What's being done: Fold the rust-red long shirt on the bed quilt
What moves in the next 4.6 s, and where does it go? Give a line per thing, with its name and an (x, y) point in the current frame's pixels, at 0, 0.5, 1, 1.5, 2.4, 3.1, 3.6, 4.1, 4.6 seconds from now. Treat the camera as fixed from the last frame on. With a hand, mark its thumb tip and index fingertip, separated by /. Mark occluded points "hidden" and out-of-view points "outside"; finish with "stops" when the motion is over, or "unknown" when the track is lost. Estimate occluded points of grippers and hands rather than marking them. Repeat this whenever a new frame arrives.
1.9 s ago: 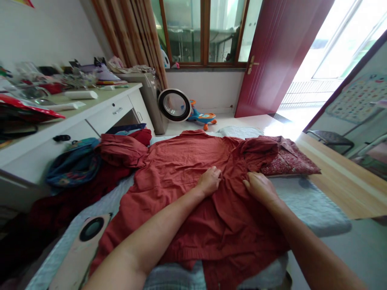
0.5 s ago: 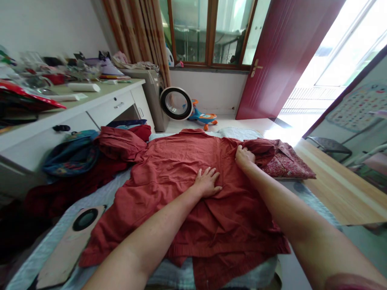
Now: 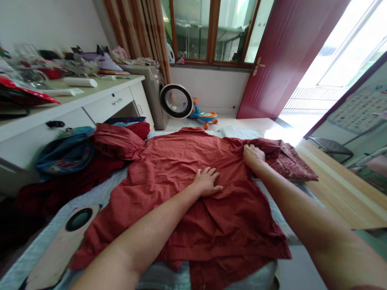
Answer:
rust-red long-sleeved shirt: (189, 179) (193, 177) (191, 177) (188, 178) (185, 190) (180, 195) (177, 198) (184, 191) (183, 194)
left hand: (223, 186)/(220, 174) (218, 173)/(215, 163) (200, 161)/(199, 153) (193, 162)/(192, 154) (134, 220)/(136, 205) (89, 234)/(95, 211) (64, 237)/(80, 221) (137, 248)/(143, 233) (169, 261)/(172, 252)
right hand: (248, 150)/(246, 150) (217, 160)/(219, 154) (206, 149)/(210, 144) (200, 156)/(202, 150) (184, 227)/(182, 218) (184, 225)/(182, 217) (170, 250)/(173, 224) (191, 211)/(194, 211) outside/(200, 271)

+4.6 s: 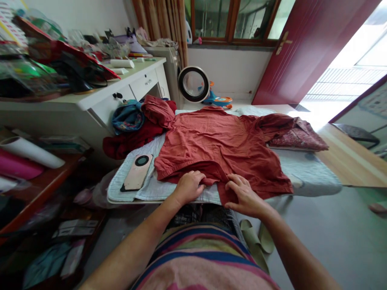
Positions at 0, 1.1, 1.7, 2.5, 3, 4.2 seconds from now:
left hand: (205, 185)/(206, 182) (214, 187)/(214, 188) (219, 195)/(223, 195) (219, 204)/(222, 200) (172, 178)/(179, 175) (173, 166)/(177, 166)
right hand: (227, 203)/(226, 192) (228, 195)/(225, 195) (218, 205)/(215, 203) (228, 189)/(220, 190) (231, 192)/(223, 188) (220, 179)/(217, 176)

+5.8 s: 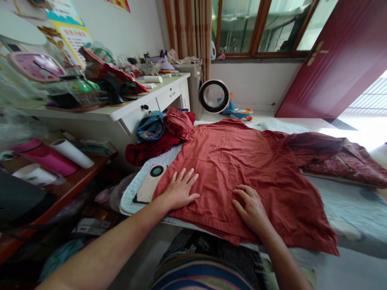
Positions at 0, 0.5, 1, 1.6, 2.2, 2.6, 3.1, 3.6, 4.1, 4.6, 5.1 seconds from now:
rust-red long-sleeved shirt: (233, 169) (232, 169) (229, 169) (228, 168) (226, 168) (226, 167) (227, 167) (227, 167) (228, 167) (228, 168) (225, 168)
left hand: (198, 195)/(198, 176) (190, 165)/(188, 155) (207, 167)/(203, 157) (238, 170)/(239, 163) (262, 188)/(257, 170) (262, 189)/(258, 171) (263, 189)/(258, 171) (261, 187)/(258, 172) (239, 155)/(235, 147) (238, 161)/(234, 151) (238, 161)/(234, 151)
right hand: (234, 200)/(233, 193) (235, 199)/(232, 193) (232, 177)/(231, 171) (292, 174)/(293, 171) (309, 180)/(306, 179) (302, 168)/(303, 173) (285, 147)/(294, 147) (292, 149)/(295, 148) (289, 141)/(293, 148) (296, 142)/(298, 145) unknown

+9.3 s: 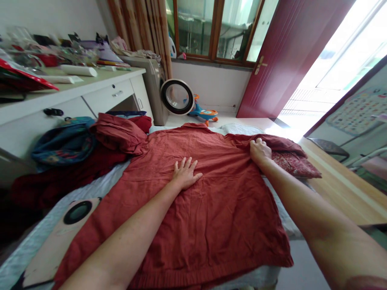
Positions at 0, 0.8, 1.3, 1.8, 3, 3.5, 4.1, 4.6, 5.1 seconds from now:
left hand: (201, 173)/(197, 162) (148, 151)/(148, 149) (160, 159)/(156, 150) (169, 161)/(166, 151) (129, 129)/(112, 117) (130, 138)/(129, 138) (185, 166)/(184, 156) (198, 156)/(195, 150) (198, 160)/(196, 151)
right hand: (254, 145)/(251, 146) (255, 149)/(255, 147) (240, 145)/(245, 140) (202, 160)/(206, 153) (202, 160)/(206, 153) (202, 160)/(206, 153) (202, 161)/(209, 152) (200, 148)/(203, 143) (218, 140)/(218, 141)

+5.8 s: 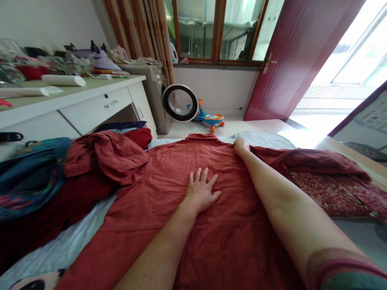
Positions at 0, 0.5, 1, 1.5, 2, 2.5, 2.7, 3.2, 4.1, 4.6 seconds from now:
right hand: (236, 146)/(235, 145) (222, 152)/(224, 148) (220, 150)/(222, 147) (216, 149)/(219, 145) (219, 146)/(224, 141) (213, 170)/(216, 162) (216, 170)/(224, 162) stops

